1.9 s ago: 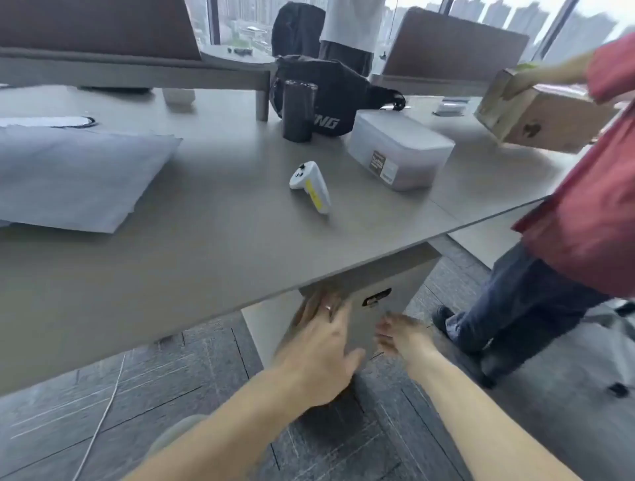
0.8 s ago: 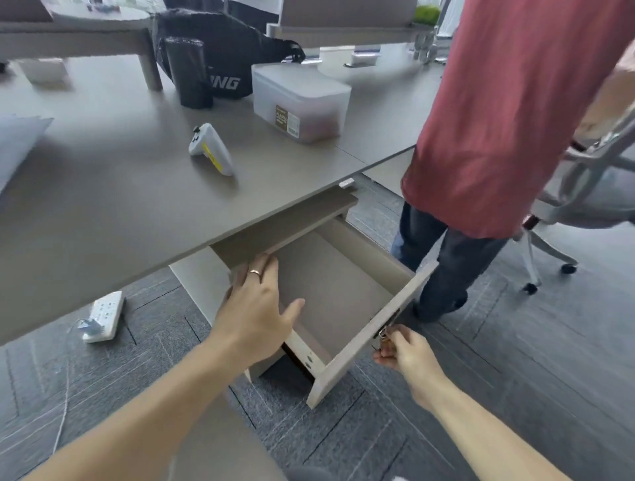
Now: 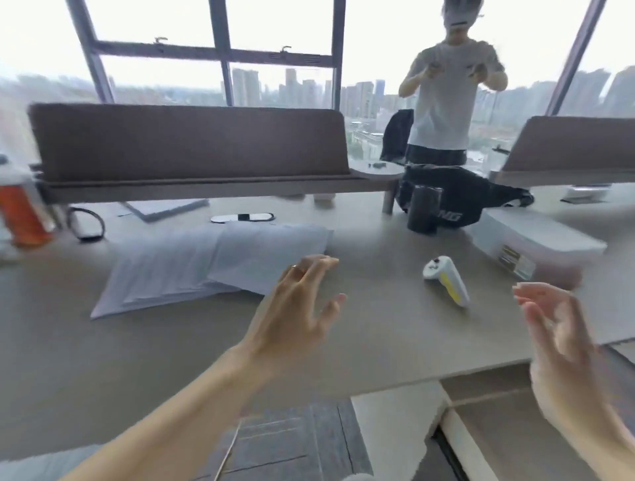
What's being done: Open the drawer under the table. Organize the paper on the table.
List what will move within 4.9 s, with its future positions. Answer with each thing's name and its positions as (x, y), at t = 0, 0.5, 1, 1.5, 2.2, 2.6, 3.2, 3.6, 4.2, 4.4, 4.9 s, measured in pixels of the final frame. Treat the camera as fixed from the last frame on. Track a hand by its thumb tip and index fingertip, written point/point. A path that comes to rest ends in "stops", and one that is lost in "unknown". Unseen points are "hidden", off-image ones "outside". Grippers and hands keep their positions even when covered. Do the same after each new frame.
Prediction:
stack of white paper: (213, 262) (221, 265) (221, 264) (224, 224) (224, 226) (221, 228) (225, 229) (224, 230) (226, 232) (227, 231) (230, 242)
left hand: (342, 295)/(338, 260) (120, 259)/(95, 267) (168, 247)/(154, 247) (179, 234)/(167, 203) (165, 214)/(164, 204) (199, 160)/(209, 112) (162, 222)/(170, 205) (155, 236)/(166, 222) (159, 243)/(170, 221) (165, 246)/(172, 227) (156, 225)/(141, 239)
right hand: (528, 297)/(514, 294) (282, 259)/(293, 265) (256, 277)/(260, 257) (246, 215)/(249, 213) (242, 211)/(237, 213) (235, 212)/(237, 207) (254, 210)/(247, 201) (252, 219)/(248, 205) (255, 236)/(250, 216) (254, 237)/(246, 221) (232, 194)/(236, 176)

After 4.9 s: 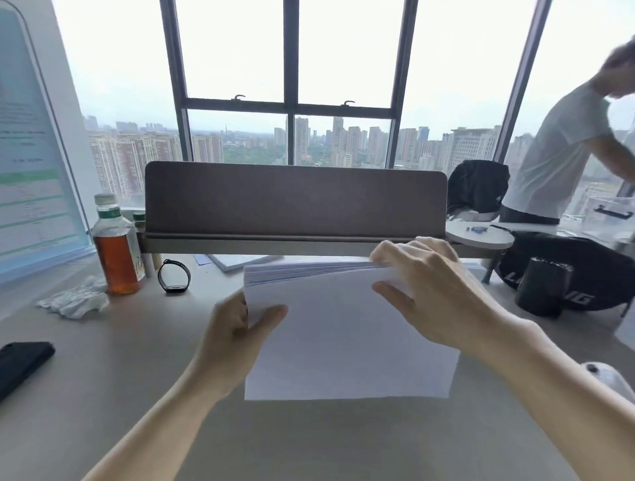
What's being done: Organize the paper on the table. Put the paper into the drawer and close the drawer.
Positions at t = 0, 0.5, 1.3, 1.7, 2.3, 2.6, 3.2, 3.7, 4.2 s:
stack of white paper: (349, 332) (337, 341) (587, 338) outside outside outside outside outside outside
left hand: (280, 313)/(268, 333) (272, 333)/(253, 343) (458, 292)/(464, 274) outside outside outside outside outside outside
right hand: (376, 286)/(379, 263) (406, 342)/(401, 327) outside unknown

